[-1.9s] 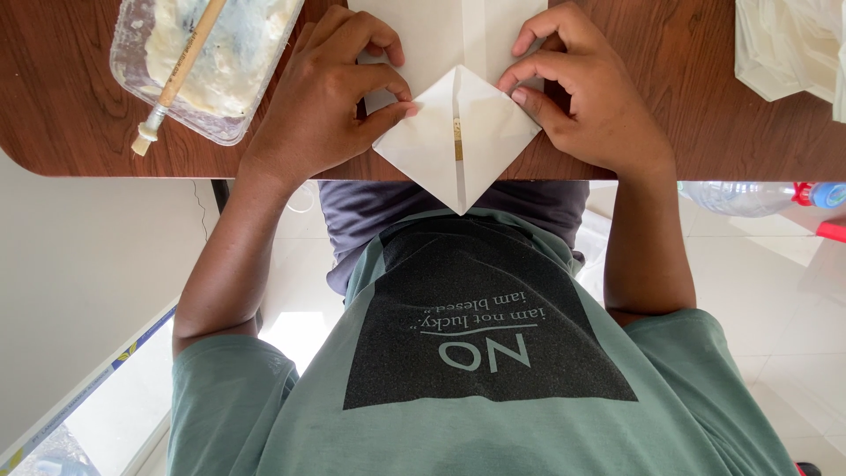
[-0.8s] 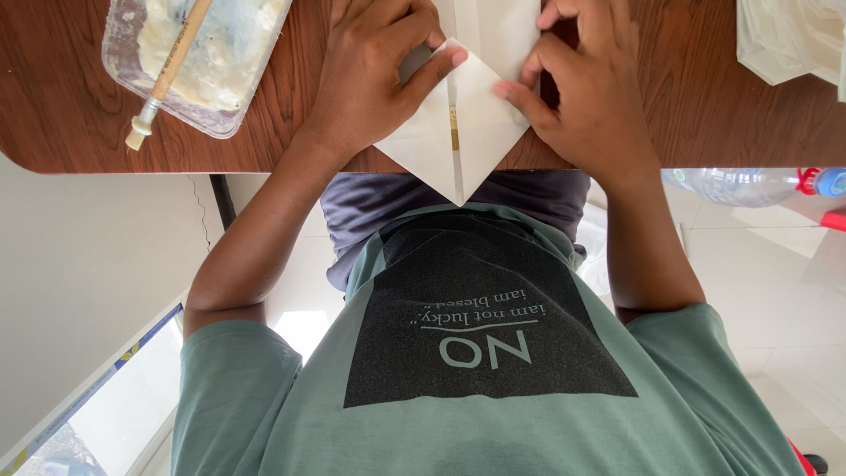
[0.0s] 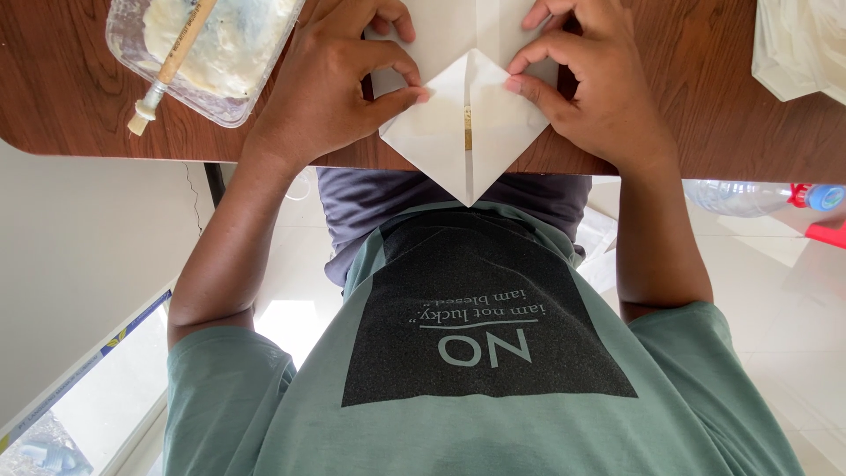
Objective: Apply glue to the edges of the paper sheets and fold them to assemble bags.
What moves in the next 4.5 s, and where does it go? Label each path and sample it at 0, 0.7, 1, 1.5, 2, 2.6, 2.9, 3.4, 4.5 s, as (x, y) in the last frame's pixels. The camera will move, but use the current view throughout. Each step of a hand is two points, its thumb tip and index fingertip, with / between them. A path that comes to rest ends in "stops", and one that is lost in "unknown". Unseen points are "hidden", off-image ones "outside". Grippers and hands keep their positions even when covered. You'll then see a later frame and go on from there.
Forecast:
left hand: (429, 89)/(409, 88) (452, 66)/(446, 72) (461, 68)/(445, 70) (474, 46)/(463, 48) (474, 41)/(477, 35) (458, 76)/(448, 59) (430, 91)/(417, 84) (428, 89)/(419, 87) (436, 97)/(444, 103)
right hand: (501, 75)/(517, 74) (496, 68)/(513, 72) (497, 70)/(511, 75) (497, 72)/(512, 71) (497, 72)/(511, 71) (505, 75)/(513, 72) (515, 78)/(517, 74) (524, 74)/(521, 83) (490, 124)/(488, 113)

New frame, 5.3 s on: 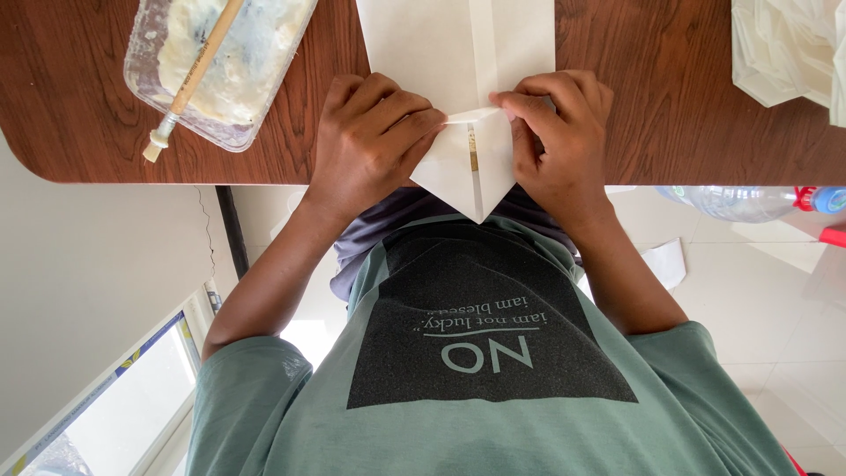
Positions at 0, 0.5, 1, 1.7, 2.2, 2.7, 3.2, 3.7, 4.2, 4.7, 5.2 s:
white paper bag: (463, 87) (459, 88) (461, 91) (453, 89) (448, 90) (450, 99) stops
left hand: (436, 107)/(436, 118) (420, 120)/(433, 127) (430, 171)/(439, 134) (444, 189)/(439, 114) (429, 179)/(442, 169) (433, 193)/(450, 186) (428, 204)/(447, 196) (430, 185)/(437, 183) (431, 177)/(421, 176) (432, 161)/(418, 162) (409, 159)/(435, 149)
right hand: (521, 103)/(494, 97) (475, 134)/(469, 139) (475, 183)/(466, 150) (487, 184)/(491, 163) (469, 177)/(466, 184) (467, 184)/(467, 190) (470, 184)/(473, 185) (475, 180)/(475, 183) (477, 166)/(481, 166) (467, 152)/(486, 157) (480, 146)/(474, 152)

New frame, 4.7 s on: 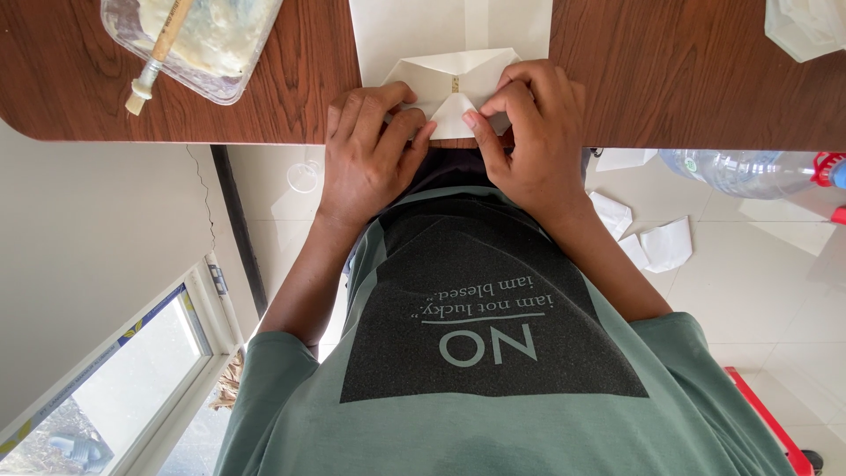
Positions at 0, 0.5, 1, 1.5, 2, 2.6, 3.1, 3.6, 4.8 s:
white paper bag: (453, 50) (453, 50) (454, 61) (455, 54) (459, 34) (488, 46) (489, 46) (448, 42) outside
wooden glue brush: (172, 24) (172, 24) (172, 24) (172, 24) (172, 24) outside (313, 15) (402, 44) (390, 230)
left hand: (432, 118)/(418, 120) (408, 117)/(436, 104) (436, 140)/(434, 82) (451, 165)/(431, 46) (460, 170)/(442, 31) outside (316, 94)/(309, 98) (402, 119)/(393, 113) (368, 336)/(385, 321)
right hand: (471, 108)/(491, 114) (485, 101)/(478, 108) (458, 153)/(461, 88) (452, 169)/(448, 46) (454, 174)/(443, 40) (481, 146)/(477, 72) (545, 42)/outside (520, 82)/(570, 23) (355, 293)/(339, 296)

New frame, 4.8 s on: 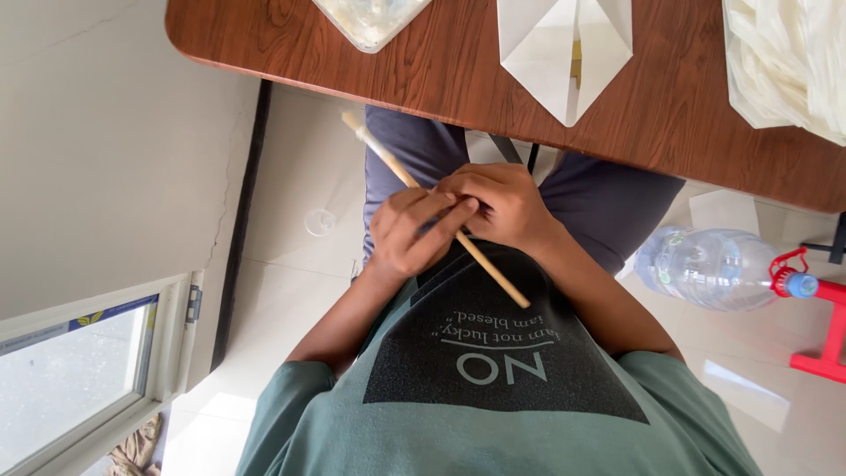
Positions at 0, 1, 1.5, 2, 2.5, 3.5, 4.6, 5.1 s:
wooden glue brush: (439, 212) outside outside outside outside outside hidden hidden
clear plastic glue tub: (371, 11) outside (394, 14) (391, 7) (389, 1) outside outside outside
left hand: (456, 210)/(472, 204) (411, 29)/outside (406, 32)/outside (404, 31)/outside (404, 29)/outside (403, 27)/outside (497, 184)/(465, 165) (534, 65)/(470, 107)
right hand: (441, 191)/(431, 183) outside (422, 13)/outside outside outside outside unknown

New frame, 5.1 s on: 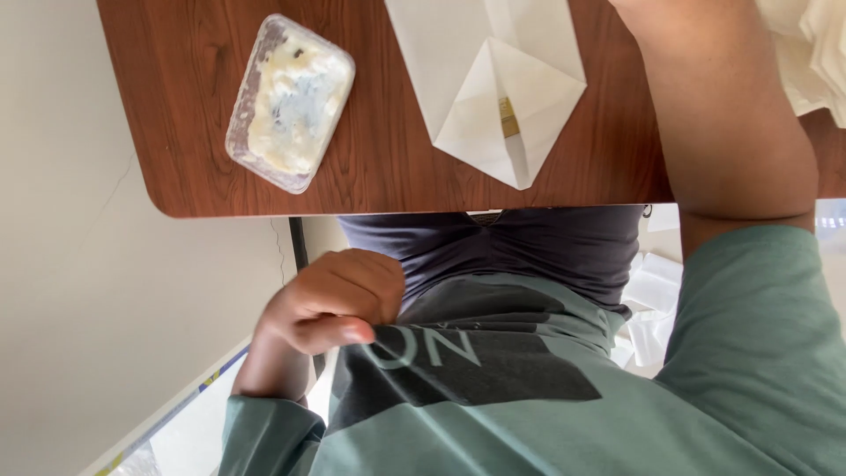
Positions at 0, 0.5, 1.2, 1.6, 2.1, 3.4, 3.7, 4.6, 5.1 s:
white paper bag: (494, 56) (493, 70) (484, 83) (488, 82) (489, 84) (491, 78) (491, 78) (491, 76) (484, 85)
wooden glue brush: hidden hidden (636, 138) (624, 30) (623, 67) (601, 139) (611, 162) (591, 142) (646, 120)
left hand: (378, 329)/(353, 338) (491, 100)/(502, 55) (484, 121)/(488, 28) (483, 130)/(486, 26) (475, 135)/(474, 15) (480, 133)/(474, 16) (481, 132)/(470, 14) (480, 136)/(472, 15) (471, 127)/(472, 57)

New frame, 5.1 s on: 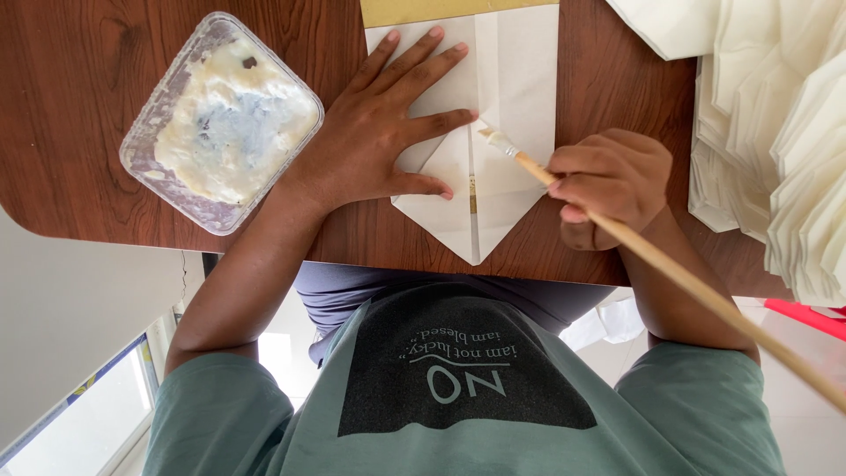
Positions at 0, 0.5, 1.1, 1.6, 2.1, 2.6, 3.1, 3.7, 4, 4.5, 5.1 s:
wooden glue brush: (654, 257) (667, 146) (659, 232) (669, 110) (660, 210) (654, 139) (649, 175) (647, 206) (654, 224) (672, 155) (639, 87)
left hand: (462, 195)/(476, 119) (459, 195)/(476, 117) (452, 194)/(472, 118) (451, 197)/(472, 119) (450, 196)/(472, 117) (450, 199)/(469, 106) (449, 200)/(468, 100) (450, 199)/(470, 99) (456, 197)/(480, 122) (454, 198)/(479, 121) (453, 197)/(476, 115)
right hand: (566, 210)/(561, 190) (574, 160)/(552, 159) (566, 175)/(561, 166) (597, 134)/(570, 133) (570, 175)/(553, 157) (560, 152)/(542, 143) (538, 156)/(536, 143) (554, 163)/(548, 150) (556, 185)/(541, 167) (583, 161)/(564, 149) (593, 105)/(567, 112)

